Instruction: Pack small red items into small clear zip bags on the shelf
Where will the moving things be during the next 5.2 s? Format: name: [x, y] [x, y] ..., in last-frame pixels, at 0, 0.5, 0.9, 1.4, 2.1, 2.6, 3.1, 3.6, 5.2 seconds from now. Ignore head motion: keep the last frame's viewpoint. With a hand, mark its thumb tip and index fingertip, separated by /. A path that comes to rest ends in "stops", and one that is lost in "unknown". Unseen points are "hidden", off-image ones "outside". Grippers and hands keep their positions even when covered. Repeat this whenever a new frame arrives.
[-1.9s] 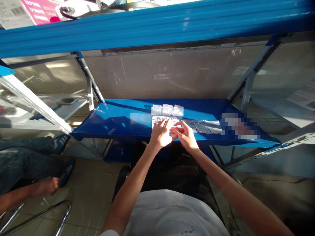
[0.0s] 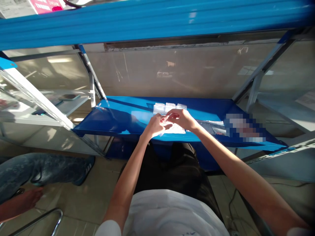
right hand: [168, 119]/[166, 118] [171, 114]/[170, 116] [174, 121]/[174, 122] [173, 118]/[173, 119] [176, 117]/[174, 118] [176, 120]/[176, 120] [171, 119]/[171, 120] [180, 118]/[178, 118] [180, 116]/[177, 117]

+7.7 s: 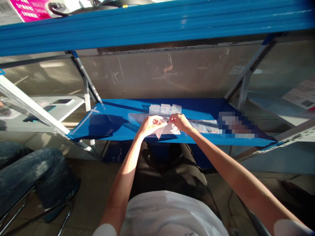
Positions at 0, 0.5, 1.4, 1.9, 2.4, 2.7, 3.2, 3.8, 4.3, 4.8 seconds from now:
small clear zip bag: [159, 130] [158, 130] [159, 131] [166, 132] [172, 131] [172, 130] [173, 127] [174, 128] [175, 130] [177, 131]
left hand: [168, 124]/[165, 121] [167, 124]/[164, 121] [167, 124]/[164, 122] [172, 127]/[171, 123] unknown
right hand: [172, 120]/[170, 120] [170, 121]/[169, 120] [172, 118]/[170, 119] [172, 123]/[171, 126] [175, 127]/[178, 128] [177, 125]/[178, 121] [179, 123]/[180, 124] [179, 122]/[178, 123] [177, 124]/[177, 127] [177, 125]/[178, 127]

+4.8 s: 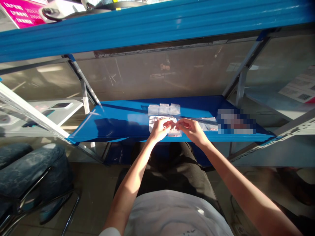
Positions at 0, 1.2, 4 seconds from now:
small clear zip bag: [175, 130] [190, 123] [185, 126]
left hand: [173, 125]/[174, 125] [183, 124]/[185, 115] [176, 106]/[175, 107]
right hand: [175, 124]/[176, 126] [191, 122]/[192, 115] [179, 112]/[176, 109]

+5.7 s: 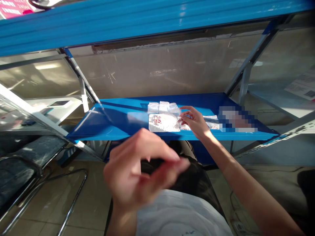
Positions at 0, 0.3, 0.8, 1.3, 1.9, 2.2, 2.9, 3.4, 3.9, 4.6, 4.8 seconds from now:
small clear zip bag: [175, 115] [168, 117] [164, 118] [163, 120] [155, 120] [156, 121] [156, 128] stops
left hand: [168, 168]/[160, 156] [170, 119]/[170, 108] [172, 125]/[166, 111] [172, 124]/[166, 115] [160, 121]/[156, 114] [162, 122]/[159, 116] [168, 125]/[163, 118] [166, 123]/[159, 116] unknown
right hand: [179, 115]/[180, 110] [172, 117]/[175, 114] [167, 118]/[169, 116] [168, 119]/[165, 121] [171, 118]/[169, 118] [170, 119]/[169, 120] [162, 118]/[162, 121] [170, 118]/[168, 120] [168, 119]/[168, 122] [162, 118]/[163, 120] [165, 114]/[164, 116]

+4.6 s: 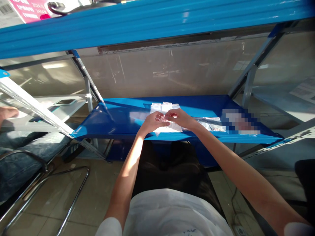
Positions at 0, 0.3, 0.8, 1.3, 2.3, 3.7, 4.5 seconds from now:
right hand: [165, 118]/[166, 120] [167, 115]/[166, 117] [172, 117]/[169, 119] [169, 116]/[168, 118] [168, 113]/[167, 114] [163, 116]/[164, 120] [174, 117]/[172, 117]

